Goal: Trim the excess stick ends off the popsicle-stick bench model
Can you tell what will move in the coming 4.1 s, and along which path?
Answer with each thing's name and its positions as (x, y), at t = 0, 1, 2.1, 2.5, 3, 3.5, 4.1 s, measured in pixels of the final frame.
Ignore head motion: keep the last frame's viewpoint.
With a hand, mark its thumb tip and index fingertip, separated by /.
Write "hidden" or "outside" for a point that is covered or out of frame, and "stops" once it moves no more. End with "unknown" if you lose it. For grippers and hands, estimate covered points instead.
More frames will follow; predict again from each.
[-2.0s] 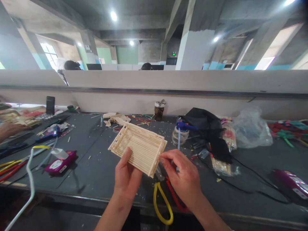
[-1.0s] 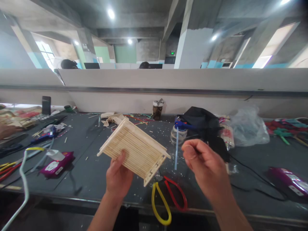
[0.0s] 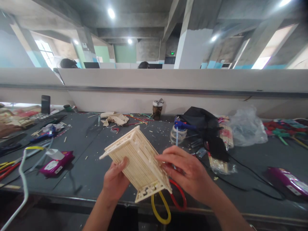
popsicle-stick bench model: (137, 164) (138, 167) (151, 172) (150, 173) (152, 171) (141, 161) (134, 154)
left hand: (125, 158)/(130, 145) (127, 158)/(134, 150) (145, 169)/(150, 158) (151, 174)/(156, 161) (153, 174)/(157, 172) (150, 172)/(160, 169) (135, 150)/(136, 149)
right hand: (164, 165)/(154, 161) (168, 170)/(162, 168) (172, 151)/(166, 148) (167, 158)/(166, 163) (167, 162)/(168, 168) (154, 169)/(145, 162) (175, 177)/(171, 185)

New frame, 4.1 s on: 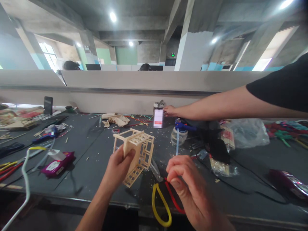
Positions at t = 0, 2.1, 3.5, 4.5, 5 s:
popsicle-stick bench model: (135, 155) (112, 143) stops
smartphone with lit white screen: hidden (153, 128) (158, 120) (158, 113) (159, 115)
left hand: (136, 151)/(136, 150) (113, 166)/(112, 158) (154, 124)/(154, 122) (156, 115)/(156, 114) (156, 116)/(156, 116)
right hand: (176, 179)/(171, 186) (151, 122)/(151, 125) (156, 154)/(163, 138) unknown

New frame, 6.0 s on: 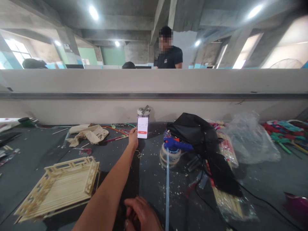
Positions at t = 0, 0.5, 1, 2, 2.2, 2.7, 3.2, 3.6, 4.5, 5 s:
popsicle-stick bench model: (62, 188) (62, 188) (62, 188) (57, 210) (58, 226) outside outside outside outside outside
left hand: (137, 126)/(138, 125) (136, 129)/(136, 125) outside (59, 222)/(62, 205) outside/(68, 217) outside outside outside outside outside
right hand: (132, 227)/(124, 207) (129, 220)/(123, 209) outside (99, 191)/(103, 175) (106, 182)/(102, 179) outside (148, 195)/(167, 203) outside/(94, 230) outside/(91, 230) outside

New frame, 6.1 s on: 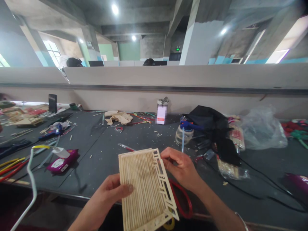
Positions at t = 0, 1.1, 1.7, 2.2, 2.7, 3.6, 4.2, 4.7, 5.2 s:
popsicle-stick bench model: (145, 189) (133, 171) (136, 170) (135, 168) (137, 170) (137, 165) (140, 172) (142, 171) (137, 155)
left hand: (135, 186)/(141, 182) (125, 172)/(128, 167) (129, 170)/(129, 171) (128, 168)/(131, 163) (129, 169)/(133, 163) (129, 165)/(133, 160) (131, 170)/(136, 166) (132, 170)/(137, 166) (134, 161)/(137, 157)
right hand: (162, 157)/(163, 164) (169, 156)/(172, 167) (162, 166)/(162, 170) (161, 166)/(161, 172) (160, 175)/(163, 178) (164, 173)/(161, 172) (164, 186)/(164, 188) (171, 164)/(168, 167) (171, 148)/(171, 157)

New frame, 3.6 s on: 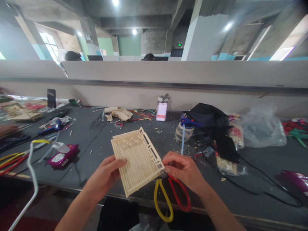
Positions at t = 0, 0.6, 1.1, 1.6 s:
popsicle-stick bench model: (137, 160) (141, 167) (142, 166) (138, 150)
left hand: (129, 160)/(133, 155) (131, 165)/(136, 161) (132, 165)/(137, 161) (134, 156)/(138, 152)
right hand: (164, 169)/(162, 167) (164, 181)/(164, 182) (171, 160)/(168, 163) (172, 144)/(171, 153)

